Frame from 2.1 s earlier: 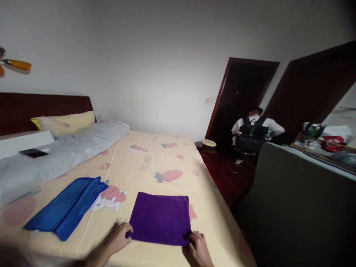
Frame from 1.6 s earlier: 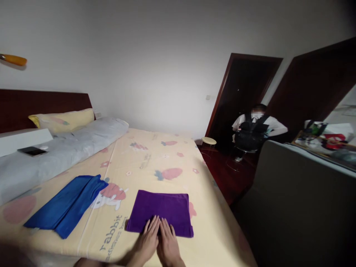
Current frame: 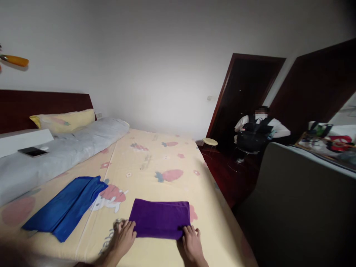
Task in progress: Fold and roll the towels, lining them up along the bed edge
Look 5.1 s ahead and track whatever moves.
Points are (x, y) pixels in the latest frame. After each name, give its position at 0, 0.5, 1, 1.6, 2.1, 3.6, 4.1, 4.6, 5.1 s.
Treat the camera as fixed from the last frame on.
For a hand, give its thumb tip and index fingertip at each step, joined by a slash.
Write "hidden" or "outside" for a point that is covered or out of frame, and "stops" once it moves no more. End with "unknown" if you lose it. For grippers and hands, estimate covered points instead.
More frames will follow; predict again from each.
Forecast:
left hand: (132, 230)/(136, 223) (143, 236)/(150, 219) (152, 238)/(160, 219) (150, 237)/(159, 220) (155, 228)/(160, 216) (132, 225)/(138, 213) (143, 217)/(144, 207) (138, 232)/(142, 217) (138, 214)/(142, 208)
right hand: (186, 234)/(181, 230) (172, 239)/(172, 222) (163, 237)/(160, 219) (164, 238)/(162, 221) (162, 230)/(160, 218) (177, 230)/(174, 217) (178, 217)/(179, 210) (178, 237)/(176, 224) (180, 212)/(176, 208)

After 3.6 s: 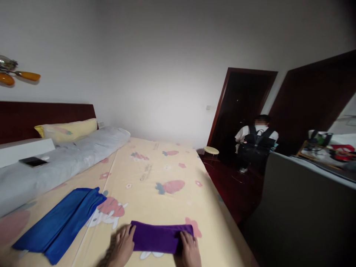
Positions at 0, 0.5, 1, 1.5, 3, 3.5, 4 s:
purple towel: (160, 238) (161, 237) (160, 237) (160, 229) (173, 230) (180, 248) (221, 199)
left hand: (131, 244)/(138, 229) (143, 234)/(144, 223) (137, 252)/(141, 235) (138, 230)/(142, 224) unknown
right hand: (179, 250)/(176, 234) (181, 235)/(181, 226) (180, 259)/(179, 243) (182, 228)/(178, 224) (180, 214)/(176, 204) (190, 235)/(183, 222) (225, 176)/(224, 171)

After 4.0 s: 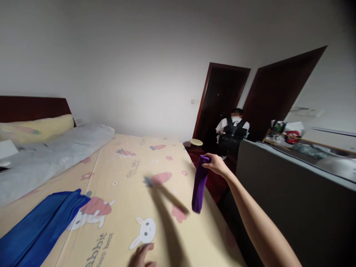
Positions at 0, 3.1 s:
purple towel: (199, 184) (208, 214)
lighter blue towel: (40, 226) (92, 207)
left hand: (151, 266)/(154, 246) (118, 209)/(118, 208)

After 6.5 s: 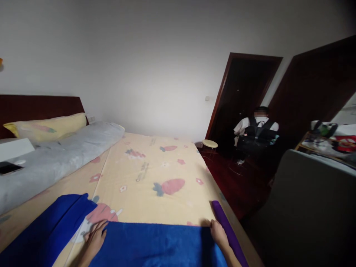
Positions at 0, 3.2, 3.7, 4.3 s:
lighter blue towel: (157, 246) (154, 237) stops
left hand: (102, 231)/(109, 224) (118, 264)/(121, 243) (116, 222)/(114, 211) (138, 220)/(137, 209)
right hand: (213, 226)/(209, 228) (185, 262)/(184, 242) (195, 226)/(198, 215) (182, 226)/(185, 215)

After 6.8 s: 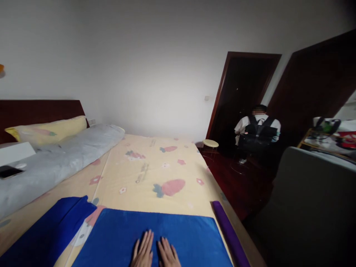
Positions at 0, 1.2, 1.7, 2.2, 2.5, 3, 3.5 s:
lighter blue towel: (156, 239) (152, 243) (153, 241) (161, 232) (161, 202) (158, 207) (157, 205)
left hand: (148, 252)/(152, 235) (159, 218)/(162, 213) (164, 214)/(162, 208) (150, 177)/(150, 178) (130, 176)/(131, 173) (119, 180)/(121, 173) (121, 183)/(119, 181)

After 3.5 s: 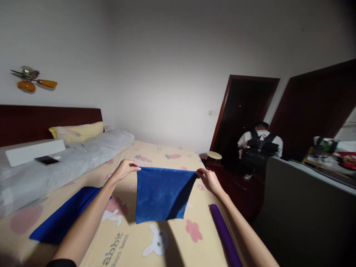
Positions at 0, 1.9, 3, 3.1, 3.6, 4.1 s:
lighter blue towel: (164, 194) (159, 240) stops
left hand: (141, 170)/(139, 169) outside/(146, 260) (137, 265)/(142, 247) (145, 265)/(151, 248) (144, 261)/(149, 244) (145, 227)/(148, 216)
right hand: (197, 172)/(195, 176) outside outside/(179, 258) outside/(167, 254) (169, 266)/(170, 248) (175, 234)/(178, 224)

